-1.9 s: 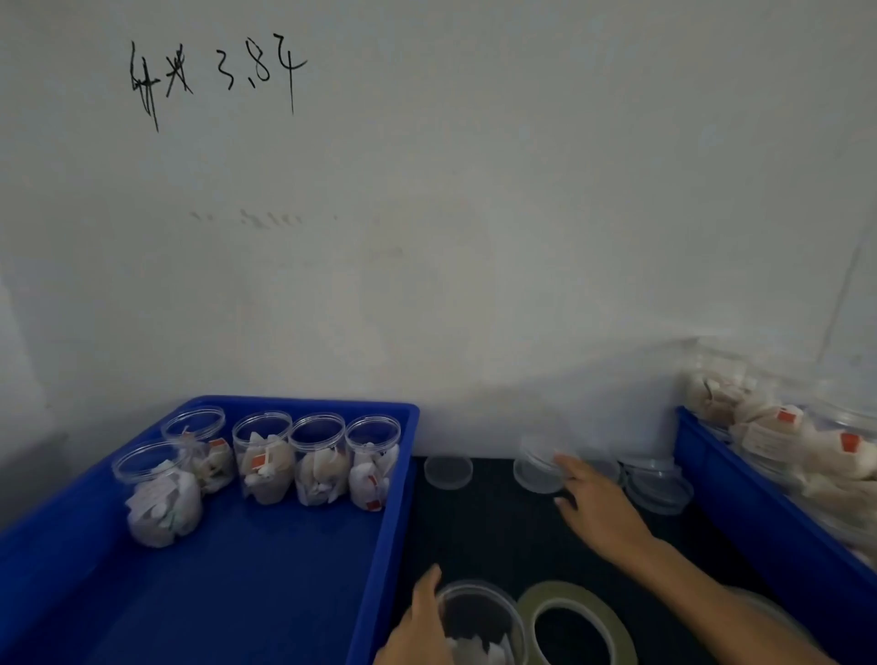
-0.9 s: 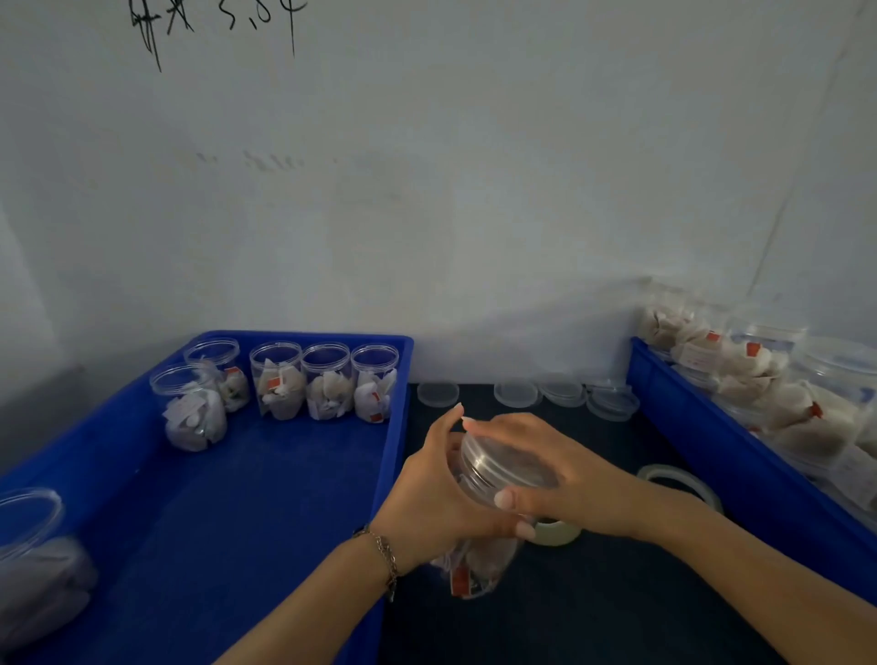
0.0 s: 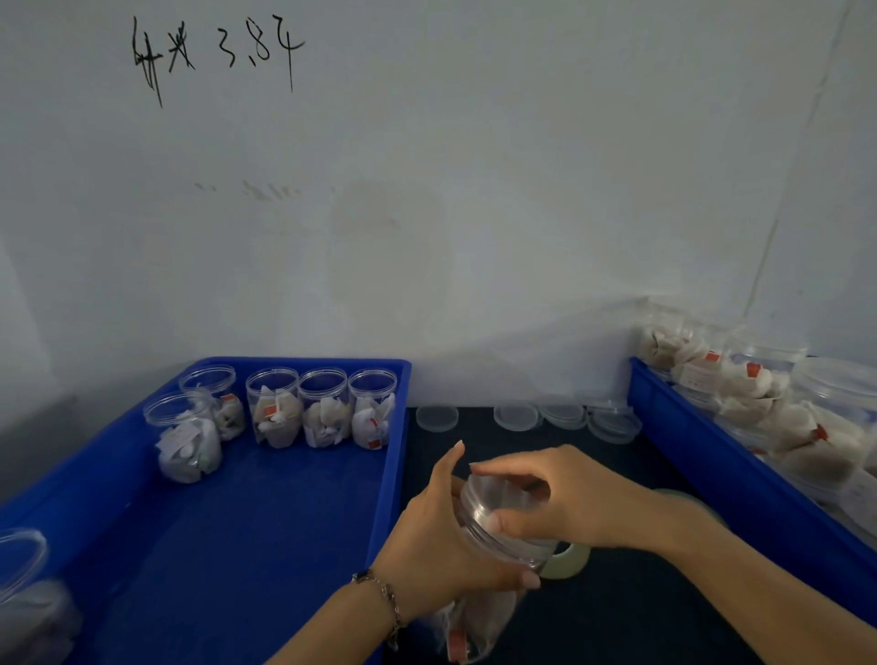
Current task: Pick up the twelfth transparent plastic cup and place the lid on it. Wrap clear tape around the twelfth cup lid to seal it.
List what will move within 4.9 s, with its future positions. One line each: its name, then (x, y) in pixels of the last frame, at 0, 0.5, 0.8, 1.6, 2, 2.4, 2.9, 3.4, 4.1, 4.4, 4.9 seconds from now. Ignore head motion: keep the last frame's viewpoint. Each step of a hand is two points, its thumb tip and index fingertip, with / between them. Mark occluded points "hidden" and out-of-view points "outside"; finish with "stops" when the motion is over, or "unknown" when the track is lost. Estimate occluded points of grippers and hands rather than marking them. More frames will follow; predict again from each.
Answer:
clear plastic cup with tea bags: (482, 596) (490, 583) (483, 589) (456, 558) (449, 556) (452, 557) (481, 557) (477, 568) stops
clear plastic lid: (507, 516) (517, 468) (504, 493) (472, 471) (464, 478) (464, 498) (482, 497) (471, 505) stops
yellowish roll of clear tape: (562, 555) (562, 555) (562, 555) (562, 555) (562, 555) (544, 532) (567, 549) (580, 571) (607, 595) (601, 563) (601, 539)
left hand: (534, 584)/(467, 431) (505, 553)/(484, 455) (514, 542)/(491, 455) (499, 556)/(430, 413) (502, 543)/(445, 406) (487, 552)/(455, 462) (510, 549)/(471, 478) (553, 570)/(529, 560) (486, 560)/(455, 575) (479, 559)/(445, 575) (477, 561)/(442, 568)
right hand: (481, 521)/(461, 458) (513, 498)/(473, 439) (499, 517)/(452, 461) (442, 496)/(424, 436) (441, 450)/(422, 432) (527, 581)/(541, 560) (555, 563)/(574, 566) (573, 606)/(598, 615) (548, 606)/(545, 526) (564, 592)/(574, 481) (546, 544)/(580, 460)

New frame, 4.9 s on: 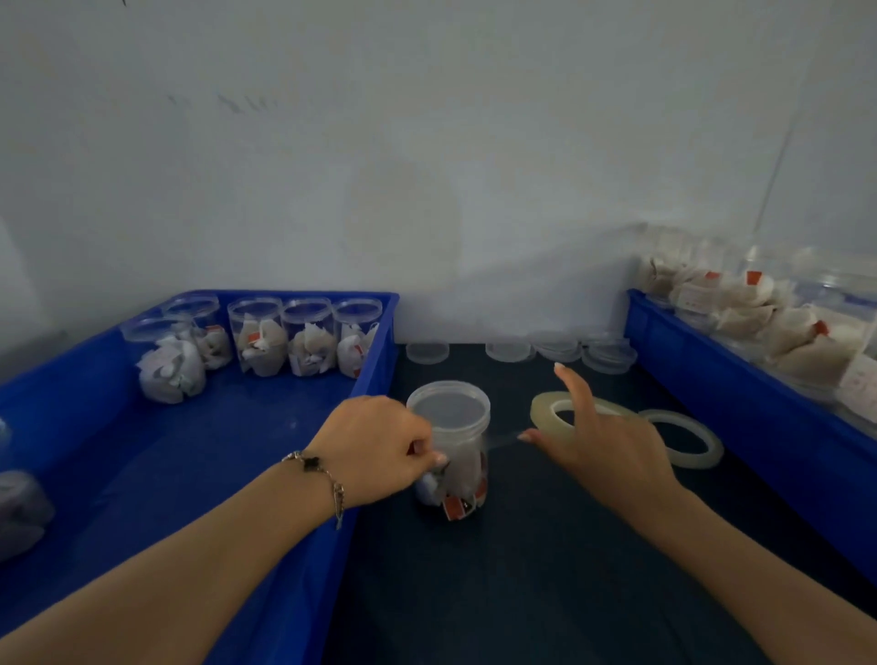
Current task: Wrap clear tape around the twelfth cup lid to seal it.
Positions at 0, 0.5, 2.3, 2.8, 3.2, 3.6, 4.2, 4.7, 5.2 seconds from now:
clear plastic cup with tea bags: (454, 463) (454, 463) (451, 416) (438, 431) (451, 444) (478, 417) (449, 379) (461, 386) (479, 386)
clear plastic lid: (449, 407) (449, 407) (475, 338) (476, 335) (491, 352) (491, 340) (461, 298) (474, 302) (485, 296)
yellowish roll of clear tape: (578, 418) (557, 416) hidden (534, 401) (522, 476) (556, 476) (569, 359) (553, 345) (550, 376)
left hand: (450, 443)/(415, 453) (446, 428)/(414, 435) (452, 411)/(478, 301) (484, 377)/(512, 344) (476, 342)/(474, 346) (524, 400)/(488, 353) (486, 354)/(466, 323) (493, 361)/(459, 312) (432, 339)/(451, 351)
right hand: (523, 431)/(563, 355) (534, 433)/(536, 357) (544, 368)/(564, 275) (536, 351)/(485, 318) (527, 364)/(480, 352) (511, 341)/(506, 331) (561, 346)/(545, 299) (534, 355)/(547, 334) (530, 353)/(532, 306)

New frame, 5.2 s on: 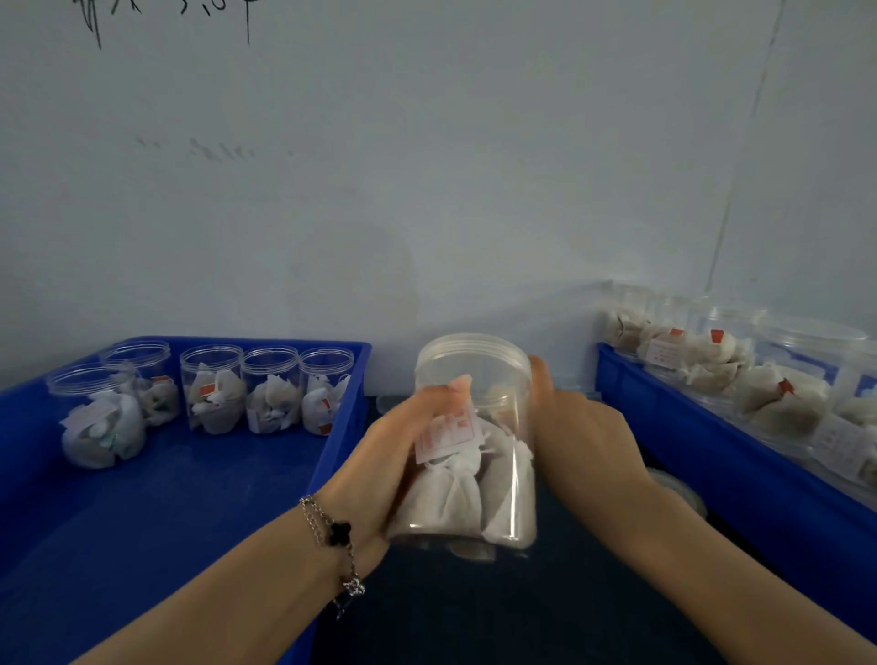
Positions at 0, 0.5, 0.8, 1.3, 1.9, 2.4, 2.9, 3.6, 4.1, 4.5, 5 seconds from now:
clear plastic cup with tea bags: (469, 452) (466, 487) (441, 498) (441, 491) (458, 473) (429, 452) (454, 449) (494, 517) (491, 608) (419, 610) (423, 615)
clear plastic lid: (473, 354) (470, 394) (455, 407) (470, 393) (477, 345) (442, 350) (468, 336) (503, 401) (494, 530) (439, 535) (445, 530)
yellowish roll of clear tape: (543, 442) (542, 486) (542, 513) (599, 451) (607, 389) (794, 319) (627, 374) (574, 506) (538, 536) (510, 559) (497, 584)
left hand: (418, 400)/(440, 414) (514, 443)/(469, 416) (515, 441)/(466, 431) (525, 420)/(476, 431) (522, 370)/(512, 412) (491, 357)/(447, 407) (472, 397)/(487, 403) (523, 471)/(498, 447) (549, 593)/(504, 453) (446, 593)/(475, 482) (491, 587)/(474, 477)
right hand: (518, 414)/(520, 364) (538, 423)/(535, 355) (475, 470)/(486, 370) (612, 407)/(587, 333) (614, 394)/(588, 330) (714, 353)/(752, 245) (614, 367)/(625, 319) (515, 428)/(491, 423) (495, 527)/(496, 446) (489, 577)/(491, 490) (481, 581)/(456, 540)

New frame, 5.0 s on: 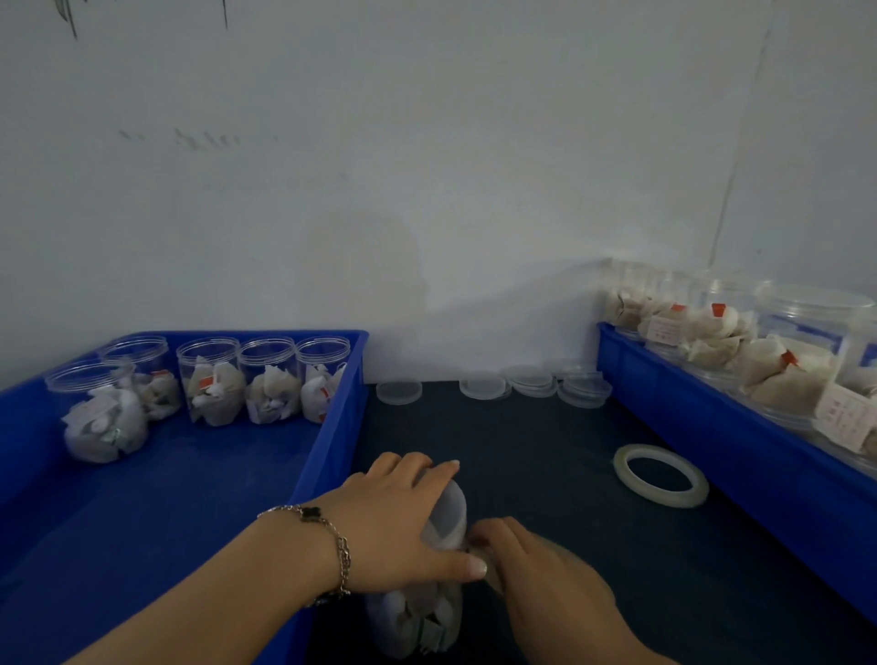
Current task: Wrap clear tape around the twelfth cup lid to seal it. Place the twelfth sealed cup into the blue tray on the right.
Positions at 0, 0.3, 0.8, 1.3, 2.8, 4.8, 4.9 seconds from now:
clear plastic cup with tea bags: (418, 596) (415, 598) (419, 595) (412, 531) (832, 579) hidden (688, 283)
clear plastic lid: (438, 513) (438, 519) (442, 502) (440, 471) (855, 445) hidden hidden
yellowish roll of clear tape: (493, 565) (502, 559) (507, 535) (512, 515) (532, 537) stops
left hand: (484, 567)/(468, 460) (469, 570)/(474, 467) (491, 519)/(461, 461) (494, 486)/(470, 413) outside (702, 263)/(684, 279) (707, 247)/(685, 261)
right hand: (477, 562)/(451, 522) (470, 565)/(446, 528) (470, 511)/(490, 541) (486, 438)/(501, 460) outside/(834, 540) (705, 282)/(702, 289) (708, 282)/(708, 283)

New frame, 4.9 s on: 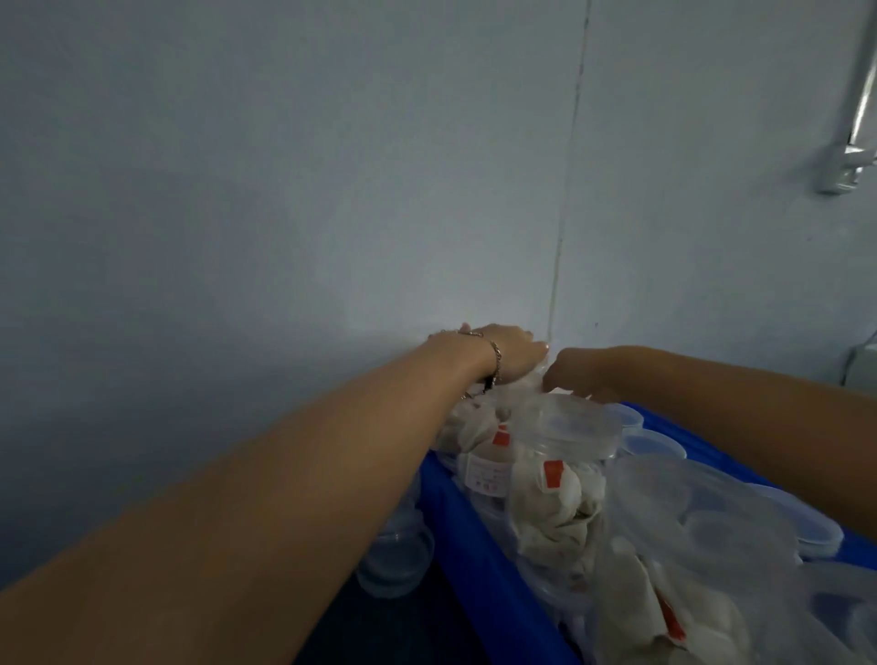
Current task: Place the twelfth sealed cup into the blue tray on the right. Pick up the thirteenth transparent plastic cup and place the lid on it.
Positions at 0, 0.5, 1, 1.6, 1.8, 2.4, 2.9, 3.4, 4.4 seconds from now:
clear plastic lid: hidden hidden hidden hidden hidden hidden hidden outside (206, 603)
left hand: (536, 343)/(513, 355) (105, 334)/(50, 418) unknown
right hand: (543, 385)/(545, 380) (415, 340)/(429, 326) unknown

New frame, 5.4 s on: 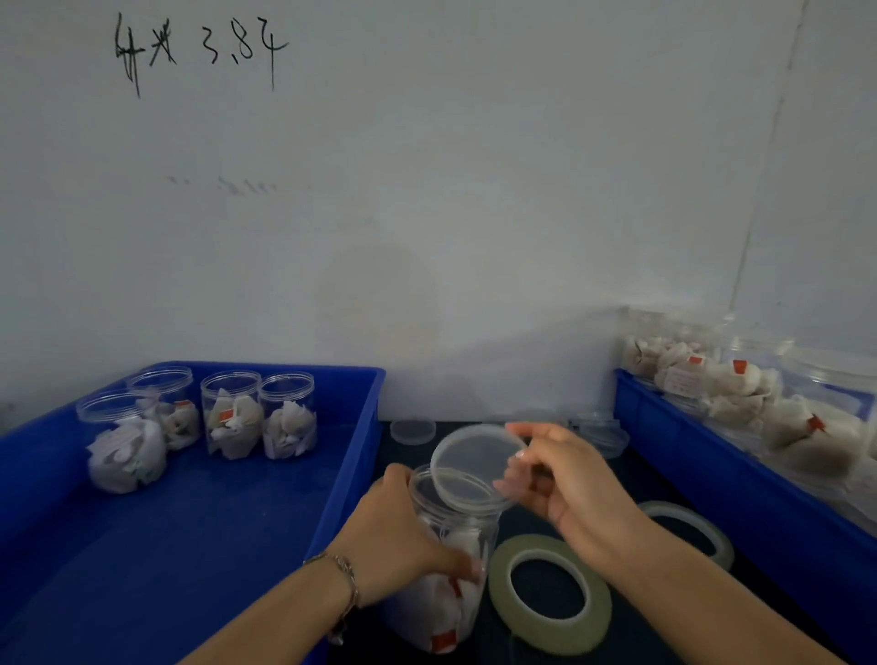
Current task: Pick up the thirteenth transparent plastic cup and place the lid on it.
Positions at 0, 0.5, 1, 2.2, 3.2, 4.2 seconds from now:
clear plastic cup with tea bags: (444, 565) (438, 577) (462, 586) (448, 581) (420, 582) (424, 597)
clear plastic lid: (480, 468) (462, 492) (499, 473) (492, 488) (469, 508) (477, 534)
left hand: (492, 577)/(460, 489) (488, 579)/(466, 486) (488, 564)/(496, 476) (478, 578)/(474, 475) (487, 599)/(451, 479) (486, 612)/(469, 477)
right hand: (519, 453)/(505, 424) (449, 508)/(460, 457) (514, 520)/(464, 445) (525, 546)/(465, 463) (440, 489)/(445, 418) (451, 563)/(430, 471)

